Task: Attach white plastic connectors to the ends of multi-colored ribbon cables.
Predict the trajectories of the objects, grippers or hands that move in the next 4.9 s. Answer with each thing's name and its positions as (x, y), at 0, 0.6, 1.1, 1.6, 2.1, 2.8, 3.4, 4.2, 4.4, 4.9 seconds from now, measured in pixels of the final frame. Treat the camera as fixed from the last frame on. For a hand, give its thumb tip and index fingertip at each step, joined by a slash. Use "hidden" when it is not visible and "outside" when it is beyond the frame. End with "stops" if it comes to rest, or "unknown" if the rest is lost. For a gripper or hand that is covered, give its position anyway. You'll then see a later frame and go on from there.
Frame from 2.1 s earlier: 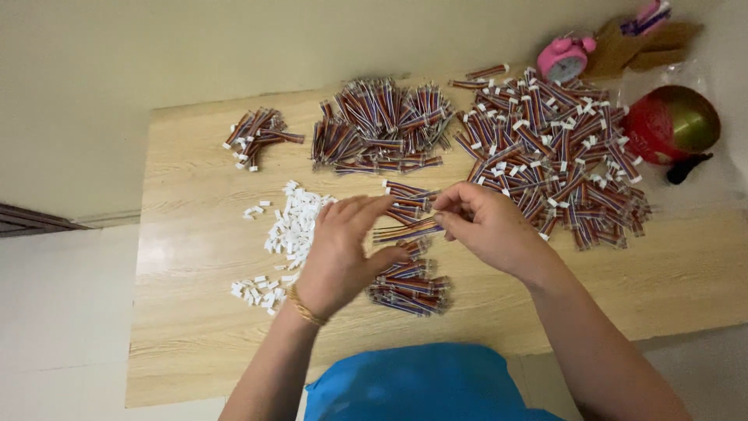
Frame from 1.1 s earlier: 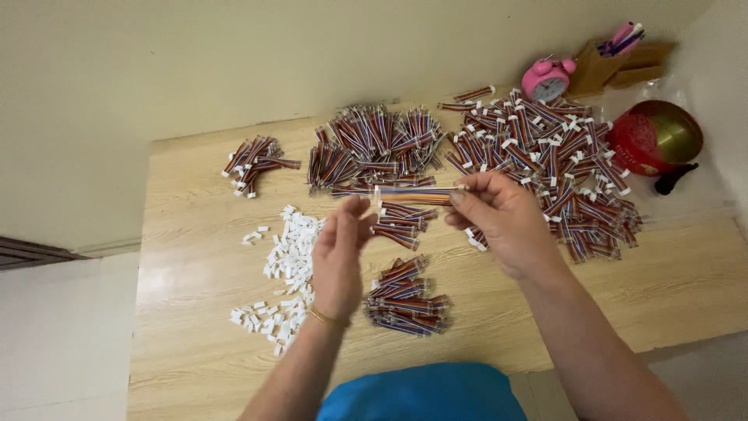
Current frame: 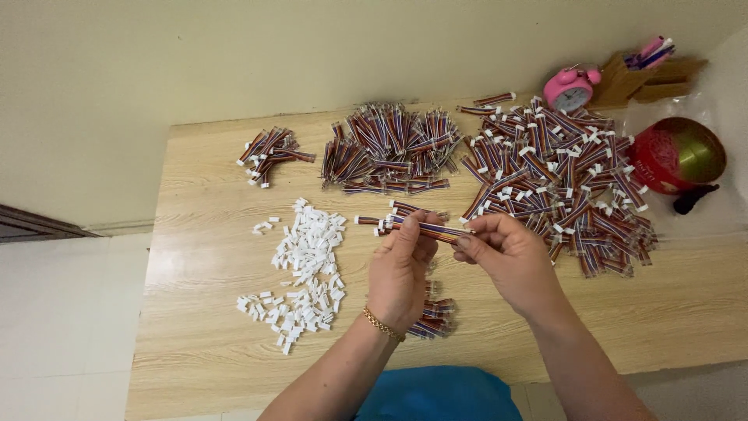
multi-colored ribbon cable: (431, 230) (439, 234) (441, 233) (439, 241) (414, 260) (428, 242) stops
left hand: (409, 218)/(422, 215) (435, 225)/(441, 218) (436, 232)/(438, 226) (435, 233)/(438, 226) (392, 255)/(384, 242) (349, 228)/(348, 226) (400, 228)/(409, 220) (407, 232)/(415, 227) stops
right hand: (461, 239)/(467, 226) (447, 242)/(437, 239) (449, 248)/(443, 253) (436, 248)/(429, 251) (418, 264)/(414, 269) (431, 248)/(428, 253) (441, 249)/(440, 260) (441, 257)/(447, 271) stops

